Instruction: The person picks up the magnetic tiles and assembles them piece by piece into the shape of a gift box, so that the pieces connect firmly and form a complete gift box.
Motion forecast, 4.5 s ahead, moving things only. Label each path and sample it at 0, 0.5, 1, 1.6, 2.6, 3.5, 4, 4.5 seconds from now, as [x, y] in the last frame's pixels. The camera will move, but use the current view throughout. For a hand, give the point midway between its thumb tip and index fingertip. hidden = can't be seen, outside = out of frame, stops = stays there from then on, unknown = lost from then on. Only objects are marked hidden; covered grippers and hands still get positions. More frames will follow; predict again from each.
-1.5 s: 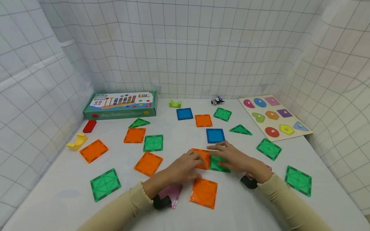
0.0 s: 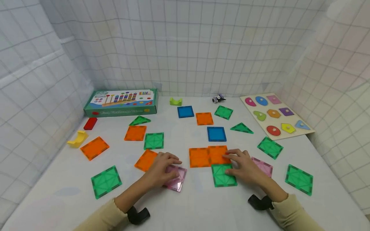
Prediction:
pink square magnetic tile: [175, 178] [195, 180] [204, 176] stops
orange square magnetic tile: [147, 160] [147, 160] [151, 161] [181, 156] stops
green square magnetic tile: [154, 141] [154, 141] [154, 141] [157, 140] [181, 176] stops
orange square magnetic tile: [135, 133] [135, 133] [135, 133] [135, 133] [135, 133] [151, 152] [159, 156] [162, 156]
green square magnetic tile: [106, 182] [106, 182] [106, 182] [106, 182] [106, 182] [106, 182] [106, 182] [115, 181]
left hand: [176, 168] [191, 178] [143, 161] [157, 140] [170, 166] [146, 153] [142, 158] [116, 178]

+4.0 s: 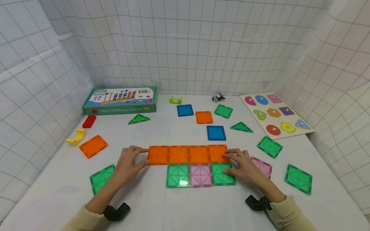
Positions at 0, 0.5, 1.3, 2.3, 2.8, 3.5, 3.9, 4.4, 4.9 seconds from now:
orange square magnetic tile: [199, 154] [199, 154] [199, 154] [199, 154] [199, 154] [199, 154] [199, 154] [199, 154] [205, 149]
green square magnetic tile: [223, 174] [223, 174] [223, 174] [223, 174] [223, 174] [223, 174] [223, 174] [223, 174] [228, 168]
pink square magnetic tile: [201, 175] [201, 175] [201, 175] [201, 175] [201, 175] [201, 175] [201, 175] [201, 175] [206, 168]
orange square magnetic tile: [179, 155] [179, 155] [179, 155] [179, 155] [179, 155] [179, 155] [179, 155] [179, 155] [185, 149]
green square magnetic tile: [178, 176] [178, 176] [178, 176] [178, 176] [178, 176] [178, 176] [178, 176] [178, 176] [185, 169]
orange square magnetic tile: [158, 155] [161, 155] [161, 155] [161, 155] [161, 155] [161, 155] [161, 155] [161, 155] [166, 149]
green square magnetic tile: [102, 178] [113, 180] [155, 176] [165, 176] [165, 176] [165, 176] [165, 176] [165, 176] [164, 169]
blue square magnetic tile: [216, 133] [216, 133] [216, 133] [216, 133] [188, 138] [188, 138] [188, 138] [188, 138] [185, 133]
orange square magnetic tile: [204, 117] [204, 117] [204, 117] [204, 117] [204, 117] [204, 121] [207, 132] [206, 137] [203, 133]
left hand: [141, 156] [114, 177] [154, 172] [158, 167] [157, 168] [158, 167] [158, 165] [158, 165] [157, 159]
right hand: [217, 164] [217, 164] [217, 163] [210, 134] [184, 137] [199, 121] [201, 133] [214, 150] [216, 156]

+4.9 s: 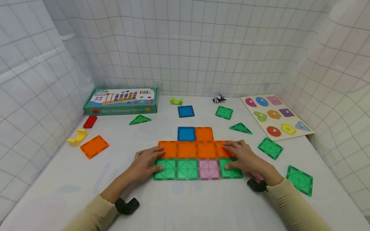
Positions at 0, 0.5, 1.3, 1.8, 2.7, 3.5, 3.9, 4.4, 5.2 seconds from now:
green square magnetic tile: [230, 169] [225, 162] stops
pink square magnetic tile: [209, 169] [205, 162] stops
pink square magnetic tile: [257, 176] [257, 176] [225, 180] [186, 185] stops
blue square magnetic tile: [186, 111] [186, 111] [186, 111] [186, 111] [186, 112] [195, 114] [197, 114] [210, 169] [210, 185]
right hand: [217, 157] [233, 153] [222, 178] [183, 186] [185, 116] [192, 115] [195, 116] [209, 168] [206, 186]

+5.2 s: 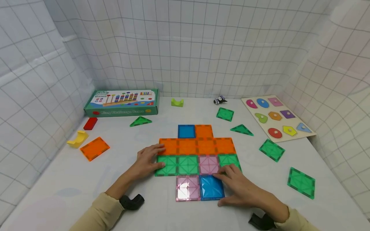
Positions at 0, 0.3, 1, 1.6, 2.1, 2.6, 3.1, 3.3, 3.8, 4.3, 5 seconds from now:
orange square magnetic tile: [225, 146] [225, 146] [225, 146] [225, 147] [221, 141] [219, 140] stops
pink square magnetic tile: [188, 188] [188, 188] [188, 188] [188, 188] [188, 188] [188, 188] [195, 191] [195, 187] [192, 179] [189, 172] [189, 172]
blue square magnetic tile: [212, 187] [211, 188] [213, 187] [213, 187] [213, 187] [213, 187] [212, 187] [214, 185] [213, 171] stops
left hand: [159, 156] [159, 156] [168, 163] [161, 158] [161, 158] [190, 181] [198, 190] [198, 186] [195, 171] [158, 151] [155, 153]
right hand: [208, 189] [200, 189] [221, 164] [228, 156] [221, 145] [216, 143] stops

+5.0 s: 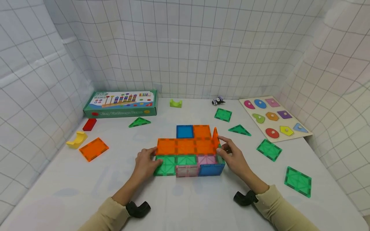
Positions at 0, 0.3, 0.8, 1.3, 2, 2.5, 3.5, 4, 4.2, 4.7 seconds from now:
orange square magnetic tile: [216, 139] [216, 139] [216, 139] [216, 140] [222, 154] [208, 175] stops
orange square magnetic tile: [204, 146] [204, 146] [204, 146] [204, 146] [207, 156] [204, 163] stops
green square magnetic tile: [220, 159] [220, 159] [220, 159] [220, 159] [207, 174] [184, 176] stops
pink square magnetic tile: [206, 160] [206, 160] [206, 160] [206, 160] [196, 168] [183, 165] stops
orange square magnetic tile: [186, 146] [186, 146] [186, 146] [186, 146] [193, 145] [201, 150] stops
green square magnetic tile: [186, 160] [186, 160] [186, 160] [186, 160] [182, 156] [182, 151] stops
orange square magnetic tile: [166, 146] [171, 142] [176, 140] [176, 140] [186, 135] [201, 135] stops
green square magnetic tile: [165, 166] [170, 162] [176, 161] [175, 158] [173, 146] [181, 137] stops
blue square magnetic tile: [185, 132] [185, 132] [185, 132] [185, 132] [204, 134] [220, 148] [216, 142] [214, 139] stops
orange square magnetic tile: [202, 131] [202, 131] [202, 131] [202, 131] [219, 143] [225, 165] [222, 162] [218, 159] stops
pink square magnetic tile: [187, 171] [187, 171] [187, 171] [188, 172] [173, 162] [170, 144] [170, 143] hidden hidden hidden
blue square magnetic tile: [212, 170] [212, 170] [212, 170] [212, 170] [190, 176] [170, 165] stops
green square magnetic tile: [298, 182] [298, 182] [298, 182] [298, 182] [298, 182] [298, 182] [298, 182] [298, 182] [298, 182] [291, 178]
left hand: [154, 153] [162, 145] [173, 147] [173, 161] [161, 149] [165, 133] [167, 150] stops
right hand: [212, 143] [212, 143] [212, 142] [206, 129] [215, 151] [211, 173] [216, 148] [231, 156] [273, 170] [281, 178]

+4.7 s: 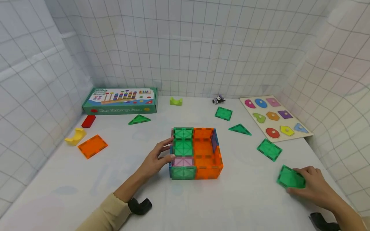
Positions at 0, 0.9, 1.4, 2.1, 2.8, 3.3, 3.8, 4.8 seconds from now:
green square magnetic tile: [291, 178] [209, 155] [209, 156] [209, 156] [209, 156] [209, 156] [212, 160] [212, 160]
green square magnetic tile: [269, 150] [269, 150] [269, 149] [233, 135] [206, 134] [206, 136] [209, 139] [210, 139]
orange square magnetic tile: [92, 146] [92, 146] [92, 146] [92, 146] [92, 146] [92, 146] [92, 146] [104, 141]
left hand: [168, 146] [168, 146] [168, 146] [168, 146] [168, 146] [168, 146] [152, 142] [106, 141]
right hand: [281, 178] [205, 153] [262, 149] [229, 138] [201, 134] [202, 135] [209, 138] [210, 138]

